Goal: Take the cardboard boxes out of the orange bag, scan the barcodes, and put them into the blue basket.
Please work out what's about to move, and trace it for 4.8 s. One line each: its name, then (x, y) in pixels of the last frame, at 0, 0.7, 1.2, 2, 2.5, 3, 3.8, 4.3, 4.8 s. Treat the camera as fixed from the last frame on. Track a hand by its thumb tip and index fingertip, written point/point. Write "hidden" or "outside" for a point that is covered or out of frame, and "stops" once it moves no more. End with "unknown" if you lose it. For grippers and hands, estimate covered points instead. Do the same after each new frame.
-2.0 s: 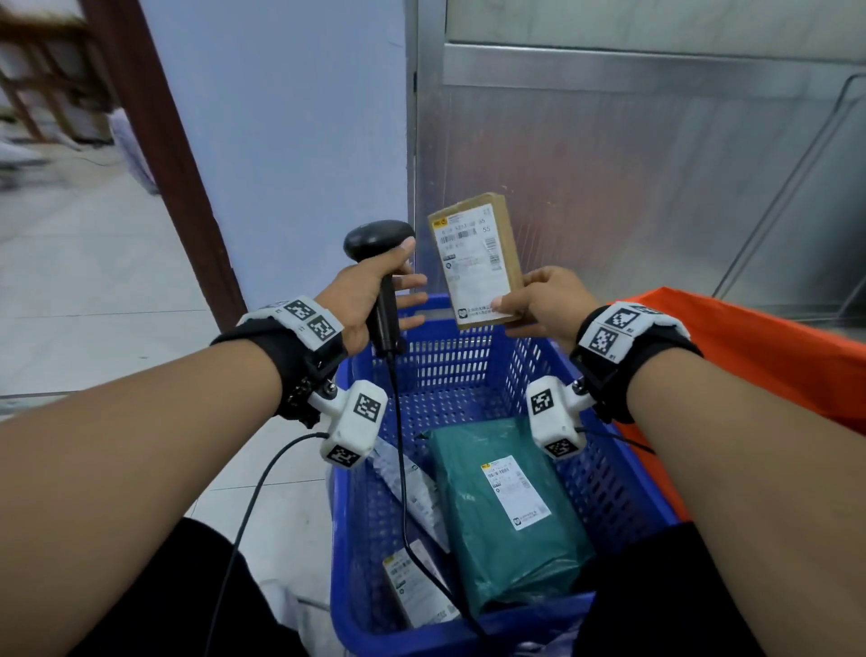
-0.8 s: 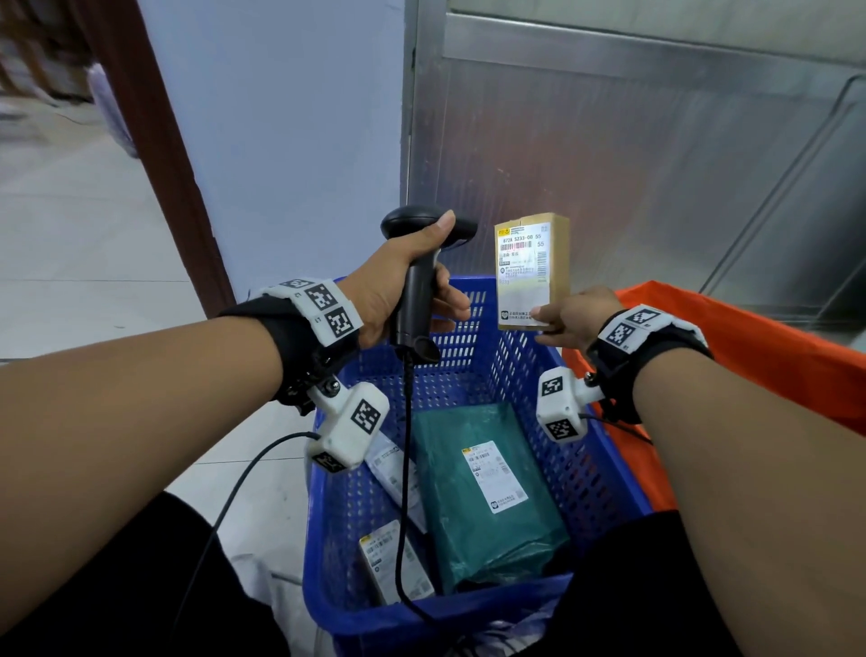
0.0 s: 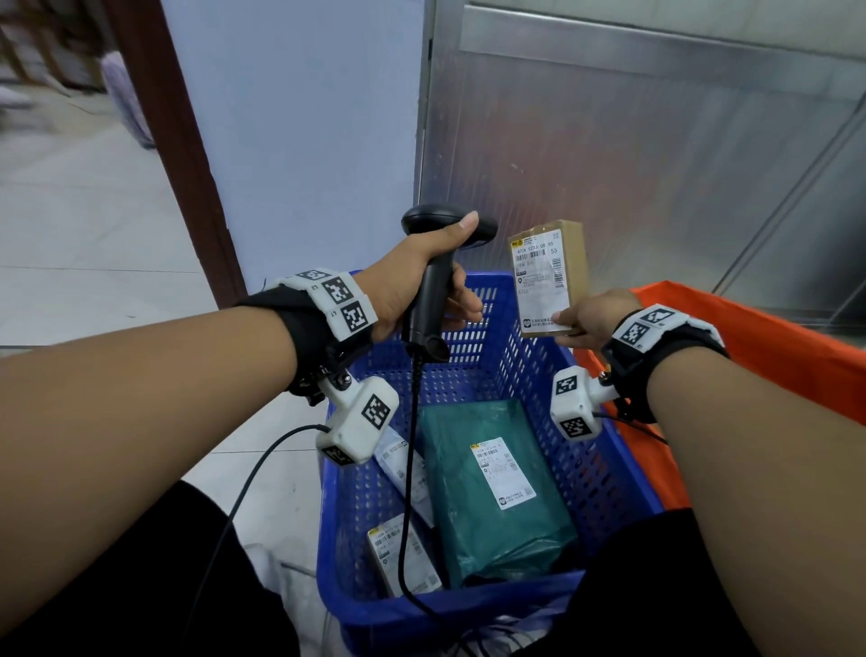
black barcode scanner: (436, 271) (421, 282) (415, 293) (428, 303) (505, 310) (762, 313) (720, 455) (702, 461) (706, 281)
cardboard box with white label: (548, 278) (506, 360) (488, 390) (458, 402) (412, 494) stops
small cardboard box with yellow sticker on label: hidden hidden hidden hidden hidden hidden (726, 515) (723, 517) (816, 277)
left hand: (474, 220)/(464, 284) (465, 241)/(455, 291) (459, 259)/(442, 298) (473, 275)/(454, 309) (562, 306)/(531, 320) (824, 330)/(788, 340) (729, 483)/(726, 493) (736, 490)/(701, 489) (796, 281)/(737, 295)
right hand: (550, 325)/(560, 324) (534, 348)/(540, 355) (521, 370)/(532, 373) (497, 395)/(499, 398) unknown

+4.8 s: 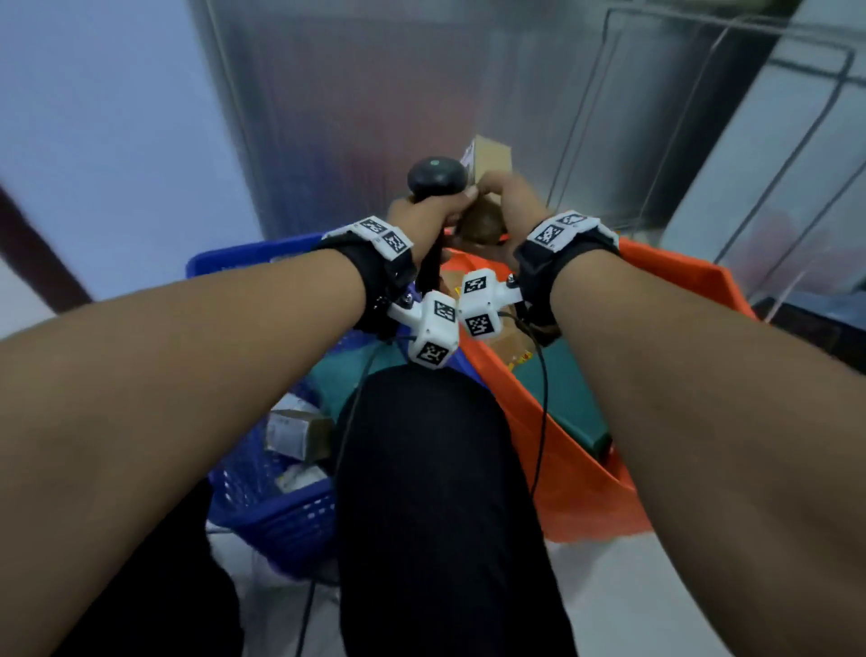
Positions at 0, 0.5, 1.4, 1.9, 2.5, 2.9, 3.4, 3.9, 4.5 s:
black barcode scanner: (434, 203) (289, 235) (294, 242) (301, 263) (304, 270) (305, 271) (306, 270) (304, 263) (369, 228)
small cardboard box with yellow sticker on label: (484, 187) (355, 241) (414, 230) (429, 228) (418, 227) (417, 236) (423, 258) (417, 335) (304, 393)
left hand: (479, 192)/(463, 209) (326, 222)/(319, 248) (323, 207)/(322, 239) (328, 219)/(329, 264) (334, 228)/(326, 272) (338, 231)/(329, 274) (342, 234)/(330, 276) (332, 232)/(339, 266) (402, 195)/(399, 232)
right hand: (470, 193)/(464, 202) (334, 232)/(318, 249) (394, 262)/(389, 248) (399, 259)/(402, 245) (398, 231)/(403, 234) (398, 246)/(402, 239) (402, 251)/(414, 261) (390, 309)/(408, 316) (448, 260)/(453, 265)

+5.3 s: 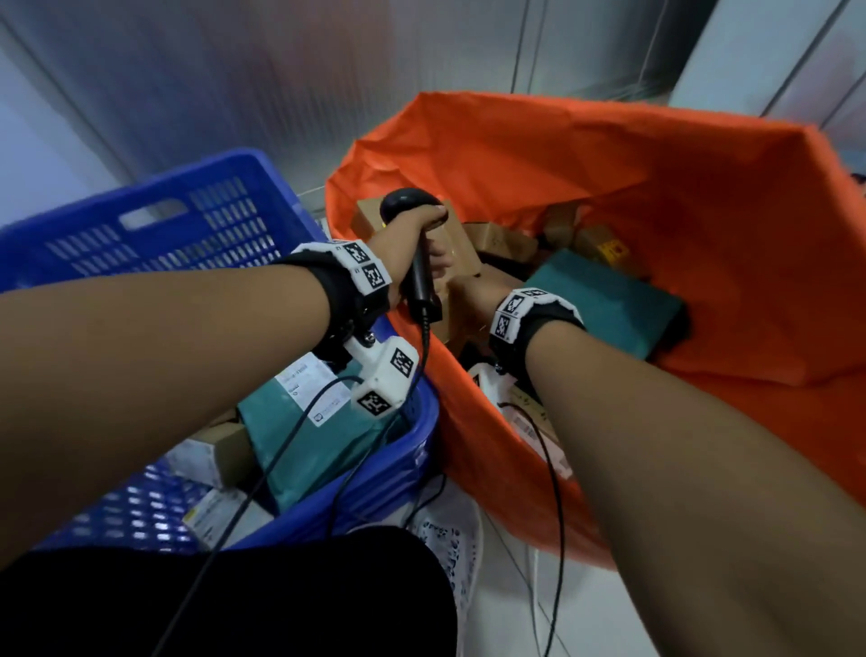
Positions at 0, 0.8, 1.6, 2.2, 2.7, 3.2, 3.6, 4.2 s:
black barcode scanner: (415, 248) outside outside outside outside outside outside outside
long cardboard box with white label: (460, 306) outside outside outside outside outside outside outside
left hand: (446, 211)/(444, 248) outside outside outside outside outside outside outside
right hand: (447, 280)/(448, 300) outside outside outside outside outside/(6, 132) outside/(1, 214) outside

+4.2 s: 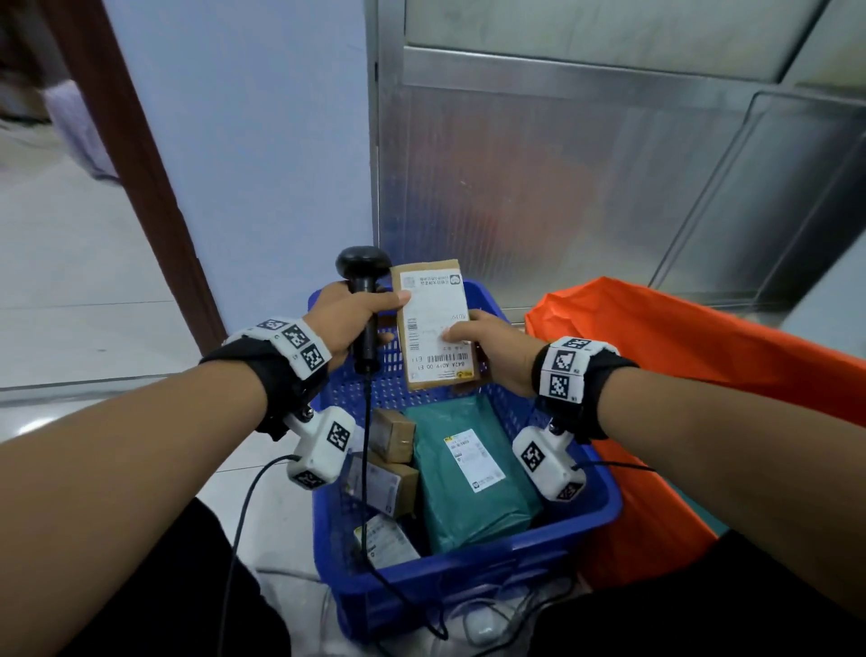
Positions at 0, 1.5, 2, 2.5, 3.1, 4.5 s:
black barcode scanner: (364, 301) (414, 339) (414, 342) (412, 343) (412, 343) (556, 287)
long cardboard box with white label: (434, 325) (485, 289) (484, 296) (486, 309) (481, 330) (378, 529)
left hand: (405, 299)/(403, 297) (443, 341)/(439, 352) (446, 337)/(447, 347) (444, 335)/(445, 347) (444, 335)/(443, 349) (583, 288)/(574, 297)
right hand: (442, 338)/(439, 328) (491, 297)/(493, 290) (490, 303)/(490, 302) (491, 317)/(492, 315) (490, 339)/(493, 339) (632, 306)/(636, 323)

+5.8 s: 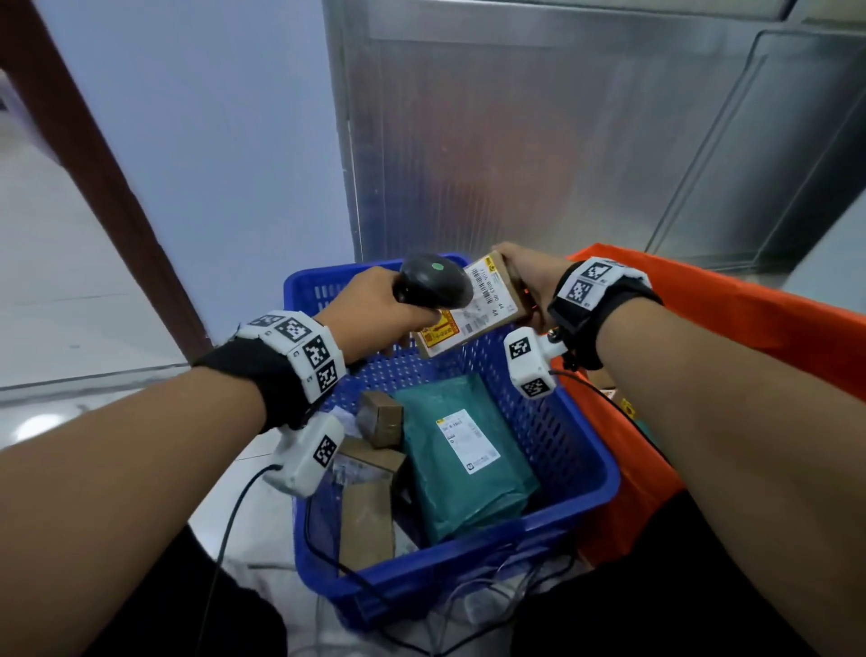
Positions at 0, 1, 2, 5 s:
black barcode scanner: (424, 289) (426, 303) (420, 288) (535, 242)
cardboard box with yellow stickers: (474, 305) (513, 325) (482, 376) hidden
left hand: (437, 314)/(433, 313) (434, 330)/(434, 328) (429, 316)/(416, 321) (579, 239)/(553, 277)
right hand: (491, 267)/(505, 278) (531, 285)/(546, 293) (463, 341)/(496, 351) (649, 387)/(666, 388)

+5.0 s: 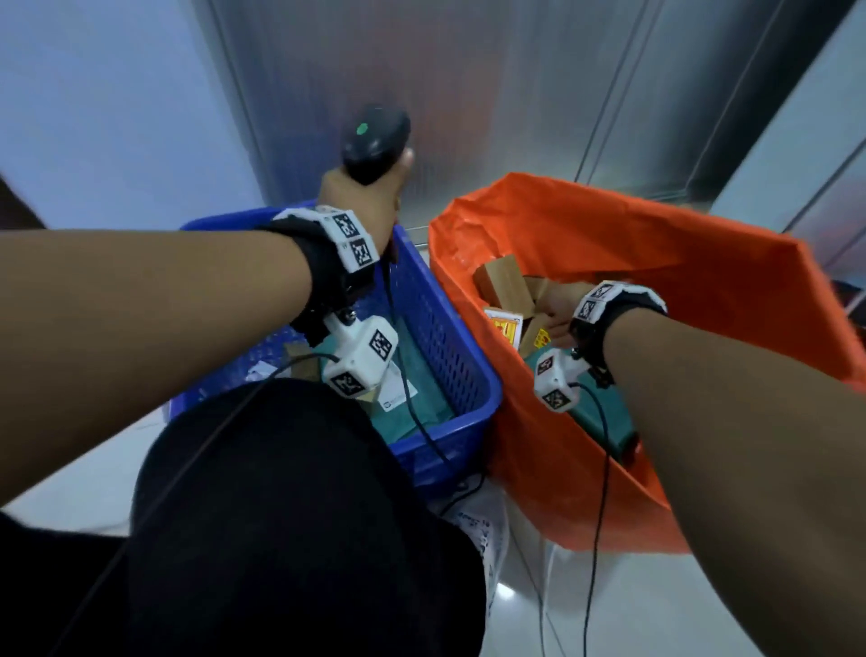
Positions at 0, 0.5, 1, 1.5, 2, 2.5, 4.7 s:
black barcode scanner: (374, 156) (377, 212) (386, 241) (369, 117) (209, 90) (247, 159) (246, 238)
flat cardboard box with yellow sticker on label: (503, 329) (503, 329) (501, 331) (500, 192) (343, 143) (332, 184) (378, 211)
left hand: (416, 149)/(403, 196) (405, 209)/(383, 223) (399, 247)/(373, 221) (406, 109)/(380, 150) (244, 71)/(251, 135) (282, 152)/(280, 189) (274, 242)/(279, 243)
right hand: (532, 308)/(544, 306) (513, 336)/(521, 338) (497, 359)/(505, 345) (490, 195)/(507, 189) (360, 163)/(375, 135) (325, 203)/(360, 196) (392, 208)/(409, 207)

